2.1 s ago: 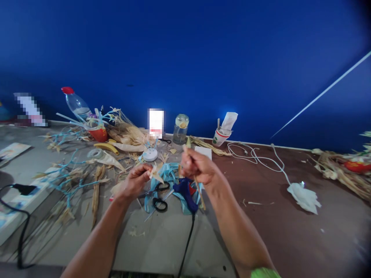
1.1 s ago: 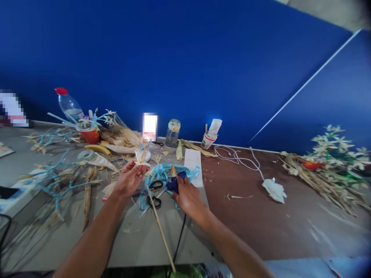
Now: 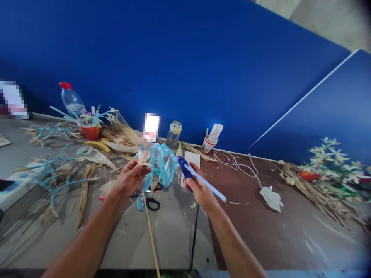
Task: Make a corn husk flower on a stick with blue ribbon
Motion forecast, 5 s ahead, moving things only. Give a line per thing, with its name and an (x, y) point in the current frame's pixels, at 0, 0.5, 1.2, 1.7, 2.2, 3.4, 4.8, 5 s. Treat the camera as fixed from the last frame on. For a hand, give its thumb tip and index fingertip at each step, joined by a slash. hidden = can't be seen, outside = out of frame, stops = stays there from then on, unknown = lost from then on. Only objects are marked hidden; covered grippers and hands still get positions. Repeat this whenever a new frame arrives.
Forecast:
small corn husk flower: (143, 159) (149, 166) (144, 162) (143, 163) (142, 165) (142, 163) stops
blue hot glue gun: (185, 168) (179, 164) (180, 142) (182, 145) (181, 146) (182, 146) stops
light blue ribbon bundle: (162, 164) (155, 175) stops
right hand: (187, 178)/(190, 164) (179, 176)/(176, 169) (183, 157)/(172, 158) (184, 166)/(177, 168) (178, 168)/(170, 168) (175, 169)/(171, 172) stops

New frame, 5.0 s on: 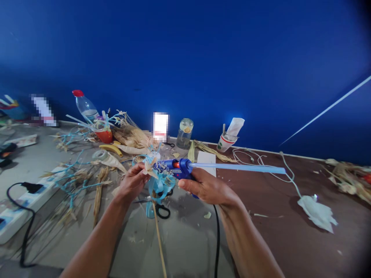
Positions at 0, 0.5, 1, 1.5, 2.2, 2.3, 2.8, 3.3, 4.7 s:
right hand: (177, 181)/(178, 182) (177, 181)/(185, 190) (177, 181)/(184, 190) (176, 179)/(182, 188) (176, 182)/(183, 192) (176, 181)/(183, 192) (176, 179)/(182, 191) (176, 181)/(176, 184) (177, 176)/(186, 189)

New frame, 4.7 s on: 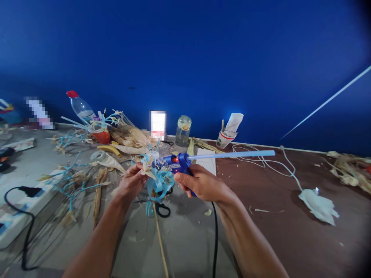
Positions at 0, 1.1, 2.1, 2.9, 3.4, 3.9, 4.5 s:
blue hot glue gun: (179, 163) (179, 162) (181, 164) (163, 175) (161, 183) (162, 180) (174, 172)
left hand: (146, 173)/(144, 172) (146, 173)/(144, 171) (142, 169)/(139, 168) (142, 169)/(139, 166) (143, 169)/(139, 166) (142, 169)/(139, 167) (142, 173)/(141, 173)
right hand: (174, 174)/(184, 187) (172, 175)/(180, 185) (174, 182)/(172, 171) (165, 188)/(164, 164) (170, 197)/(166, 169) (170, 194)/(167, 166) (173, 185)/(171, 184)

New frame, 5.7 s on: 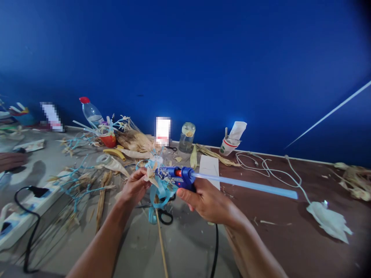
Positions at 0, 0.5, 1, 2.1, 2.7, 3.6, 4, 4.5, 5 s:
small corn husk flower: (151, 175) (150, 174) (149, 173) (156, 178) (156, 178) (157, 177) (155, 174) (157, 174) (160, 170)
blue hot glue gun: (181, 176) (183, 176) (186, 181) (196, 192) (199, 188) stops
left hand: (149, 179)/(147, 178) (149, 178)/(147, 177) (149, 178)/(146, 176) (152, 180)/(152, 181) (154, 181)/(153, 181) (155, 178)/(156, 177) (155, 176)/(155, 175) (157, 177)/(157, 176) (156, 179)/(158, 178)
right hand: (177, 189)/(180, 198) (177, 190)/(183, 200) (182, 197)/(179, 190) (202, 199)/(198, 183) (160, 173)/(161, 178) (160, 174)/(159, 177) (159, 178)/(159, 175) (159, 177)/(162, 176) (160, 178)/(164, 175)

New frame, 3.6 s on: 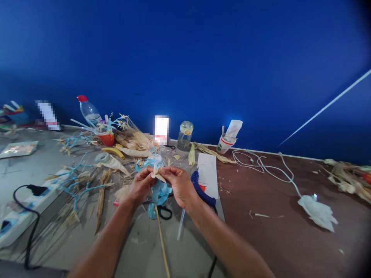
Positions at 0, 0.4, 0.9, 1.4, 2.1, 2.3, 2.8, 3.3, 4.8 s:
small corn husk flower: (157, 173) (155, 171) (157, 171) (160, 166) (159, 170) (160, 171) (159, 173) (158, 173) (162, 167)
left hand: (155, 175)/(156, 173) (154, 173)/(154, 172) (157, 174)/(157, 173) (156, 176)/(157, 175) (159, 173)/(158, 175) (160, 174)/(160, 175) (157, 175)/(158, 174) (157, 173)/(158, 175) (161, 174)/(162, 179)
right hand: (160, 170)/(158, 173) (159, 174)/(159, 171) (158, 173)/(161, 173) (160, 174)/(163, 171) (163, 168)/(163, 172) (164, 171)/(165, 173) (166, 172)/(168, 173) (167, 172)/(167, 172) (162, 171)/(165, 170)

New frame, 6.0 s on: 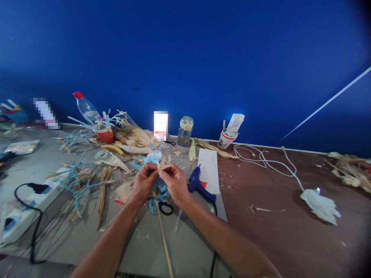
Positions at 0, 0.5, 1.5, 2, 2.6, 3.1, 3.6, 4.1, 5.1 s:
small corn husk flower: (161, 166) (165, 164) (157, 167) (155, 165) (154, 164) (157, 164) (159, 165) (160, 166) (153, 162)
left hand: (161, 170)/(157, 171) (162, 173)/(163, 171) (158, 171)/(158, 170) (154, 168)/(154, 169) (154, 167)/(152, 169) (155, 167)/(154, 170) (159, 170)/(160, 170) (159, 170)/(159, 170) (153, 167)/(155, 172)
right hand: (160, 171)/(161, 170) (164, 169)/(167, 171) (161, 173)/(164, 161) (161, 168)/(165, 168) (159, 175)/(158, 176) (169, 166)/(163, 157) (163, 170)/(162, 169) (163, 176)/(162, 177) (164, 168)/(161, 168)

